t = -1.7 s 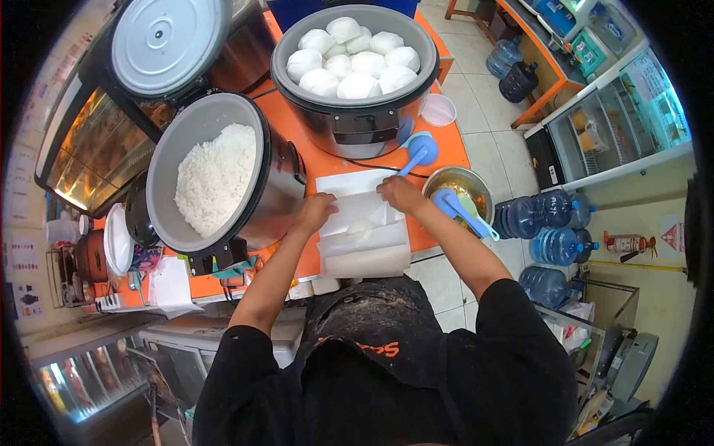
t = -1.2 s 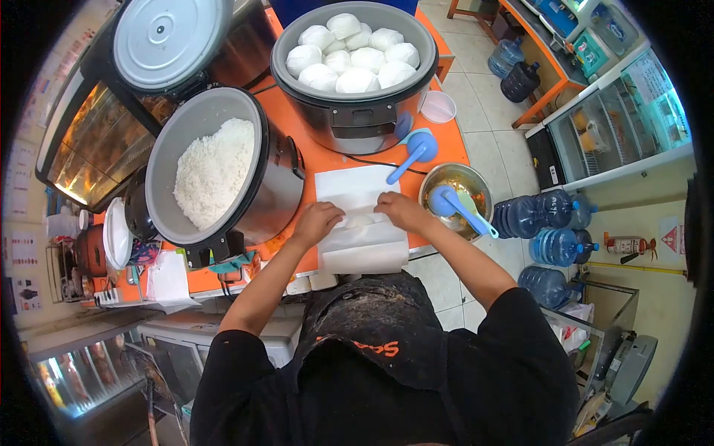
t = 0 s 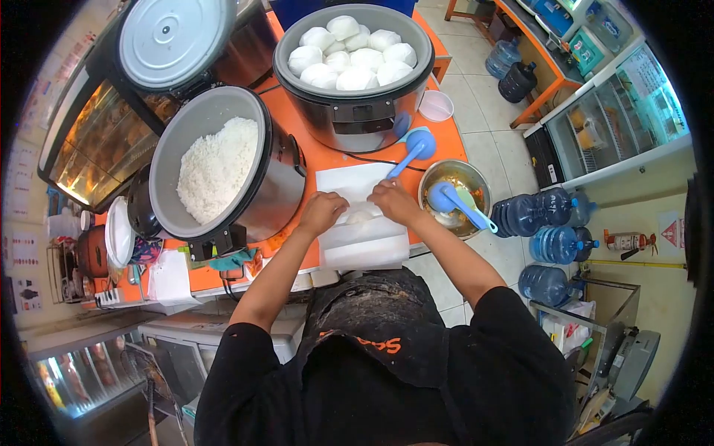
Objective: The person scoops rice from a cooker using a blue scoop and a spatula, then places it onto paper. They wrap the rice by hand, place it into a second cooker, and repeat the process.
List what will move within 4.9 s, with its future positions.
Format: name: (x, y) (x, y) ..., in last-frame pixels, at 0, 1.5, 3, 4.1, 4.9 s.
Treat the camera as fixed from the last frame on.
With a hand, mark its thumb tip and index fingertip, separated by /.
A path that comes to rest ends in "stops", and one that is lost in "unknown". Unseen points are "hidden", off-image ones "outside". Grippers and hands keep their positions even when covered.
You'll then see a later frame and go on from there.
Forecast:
rice ball in white paper: (359, 217) (360, 227) (362, 220) (390, 81) (392, 70)
left hand: (343, 210)/(346, 205) (347, 240)/(346, 227) (329, 224)/(343, 203) (351, 217)/(346, 198) (370, 221)/(353, 197)
right hand: (382, 206)/(373, 199) (379, 227)/(379, 225) (361, 195)/(347, 203) (379, 73)/(379, 52) (383, 36)/(387, 25)

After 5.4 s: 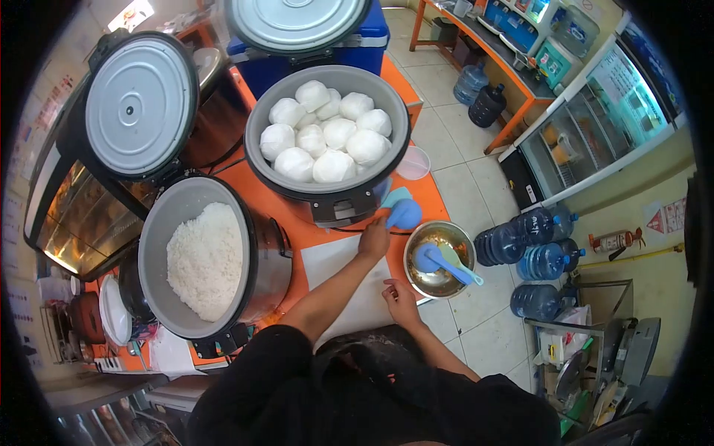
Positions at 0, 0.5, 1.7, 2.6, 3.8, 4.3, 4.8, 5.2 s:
blue rice scoop: (404, 215) (226, 305) (170, 234) (211, 273) (197, 266) (210, 302) (167, 276) (165, 285)
teal rice spatula: (395, 198) (398, 199) (418, 186) (329, 273) (273, 249) (269, 253) (172, 269) (160, 273)
molded rice portion: hidden hidden hidden (220, 279) (205, 269) (218, 308) (163, 268) (163, 282)
left hand: (389, 231)/(383, 223) (229, 341)/(217, 322) (160, 254)/(159, 253) (186, 282)/(184, 285) (177, 282)/(179, 275) (183, 309)/(190, 303) (171, 313)/(180, 301) (178, 320)/(179, 317)
right hand: (386, 292)/(386, 284) (381, 213)/(381, 201) (413, 206)/(410, 205) (337, 301)/(336, 295) (264, 301)/(282, 264) (263, 298)/(275, 270) (216, 303)/(194, 278) (205, 292)/(180, 272)

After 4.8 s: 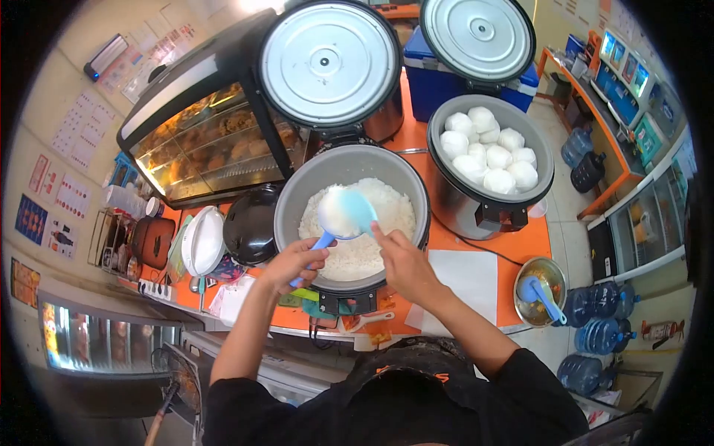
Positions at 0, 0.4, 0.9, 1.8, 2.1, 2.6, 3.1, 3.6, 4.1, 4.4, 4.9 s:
blue rice scoop: (337, 217) (325, 229) (327, 230) (332, 243) (371, 259) (480, 285) (483, 290) (467, 298) stops
teal rice spatula: (359, 210) (336, 209) (337, 214) (369, 196) (511, 233) (521, 242) stops
molded rice portion: (336, 209) (327, 223) (328, 222) (332, 227) (366, 245) (476, 277) hidden hidden hidden hidden hidden
left hand: (327, 253)/(335, 247) (327, 264)/(325, 262) (337, 258)/(335, 255) (339, 273)/(340, 264) (366, 295)/(367, 285) (461, 311)/(461, 308) (439, 328)/(437, 321) (436, 326)/(438, 317) (446, 334)/(448, 324) (447, 338)/(450, 325) (452, 332)/(452, 328)
right hand: (386, 257)/(375, 228) (377, 244)/(356, 218) (374, 261)/(357, 231) (396, 232)/(388, 206) (507, 265)/(504, 259) (497, 275)/(501, 266) (483, 302)/(487, 285) (467, 310)/(473, 292) (466, 303)/(471, 287) (472, 319)/(479, 301) (476, 317)/(478, 302)

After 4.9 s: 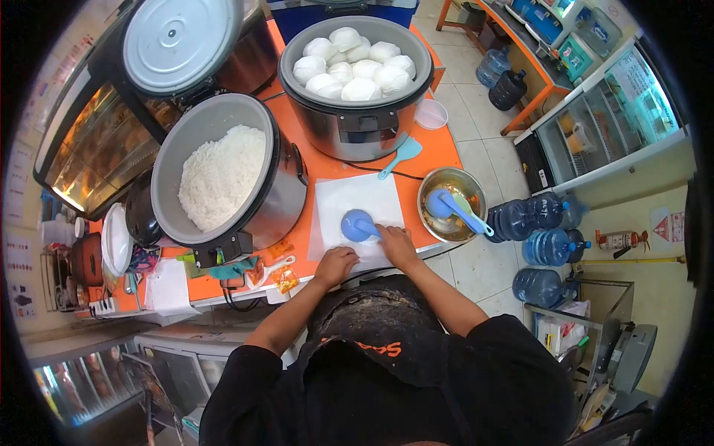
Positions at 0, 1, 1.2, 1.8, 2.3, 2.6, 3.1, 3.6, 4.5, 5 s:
blue rice scoop: (359, 225) (427, 152) (427, 152) (427, 152) (427, 152) (427, 152) (427, 152) (432, 153) (371, 234) (367, 231)
molded rice portion: hidden (358, 223) (358, 223) (358, 223) (358, 223) (364, 237) stops
white wrapping paper sheet: (360, 220) (358, 219) (358, 219) (360, 221) (359, 222) (360, 236) (363, 234) stops
left hand: (357, 264)/(357, 260) (348, 245)/(346, 241) (347, 253)/(345, 241) (333, 247)/(333, 244) (334, 246)/(333, 245) (339, 269)/(339, 266) (336, 258)/(333, 259) (352, 215)/(365, 212) (392, 225)/(401, 219) (403, 215)/(408, 210)
right hand: (380, 243)/(378, 226) (363, 241)/(367, 208) (382, 249)/(378, 240) (384, 249)/(386, 230) (388, 241)/(387, 238) (396, 256)/(396, 254) (390, 238)/(393, 236) (404, 153)/(415, 147) (365, 266)/(374, 245) (367, 267)/(374, 243)

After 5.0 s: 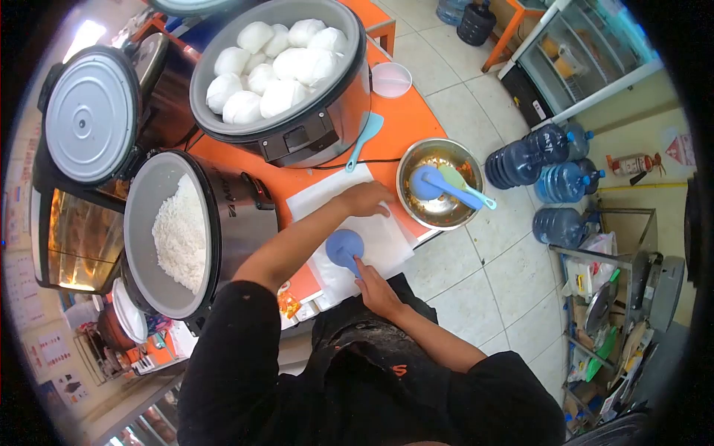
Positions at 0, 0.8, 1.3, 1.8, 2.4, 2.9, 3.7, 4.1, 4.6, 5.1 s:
blue rice scoop: (345, 248) (388, 125) stops
left hand: (386, 211)/(391, 203) (341, 289)/(338, 279) (331, 276)/(331, 273) (344, 290)/(337, 273) (331, 294)/(328, 273) (351, 294)/(342, 276) (323, 267)/(324, 266) (322, 261)/(322, 260) (317, 251)/(312, 246) (326, 221)/(320, 211)
right hand: (358, 282)/(359, 255) (360, 195)/(366, 170) (371, 281)/(363, 256) (383, 263)/(375, 261) (393, 263)/(384, 258) (385, 252)/(383, 249) (383, 232)/(385, 228) (377, 226)/(387, 225) (368, 269)/(353, 261) (370, 266)/(359, 257)

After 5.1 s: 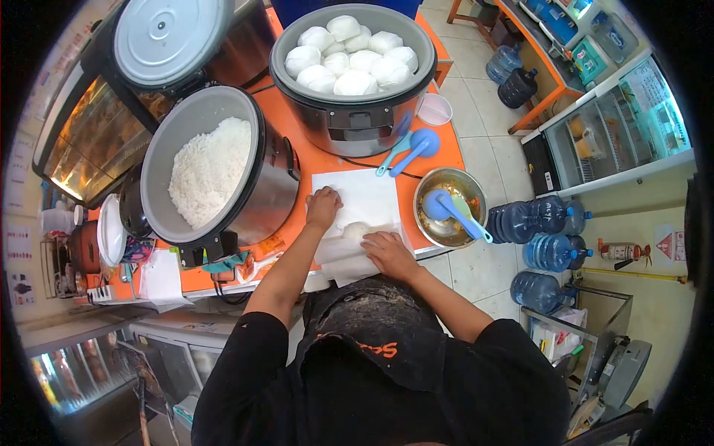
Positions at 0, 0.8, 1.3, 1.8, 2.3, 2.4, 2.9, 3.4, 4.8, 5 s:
left hand: (341, 208)/(338, 198) (344, 209)/(341, 200) (327, 218)/(322, 209) (331, 214)/(330, 206) (335, 250)/(341, 245) (336, 255)/(343, 248) (348, 263)/(343, 244) (350, 262)/(342, 242) (344, 257)/(343, 246) (341, 251)/(340, 246)
right hand: (371, 258)/(365, 246) (371, 199)/(363, 190) (378, 205)/(375, 203) (377, 200)/(372, 197) (395, 243)/(384, 238) (395, 247)/(383, 242) (383, 253)/(378, 240) (398, 228)/(376, 213) (381, 253)/(377, 237) (379, 249)/(378, 227)

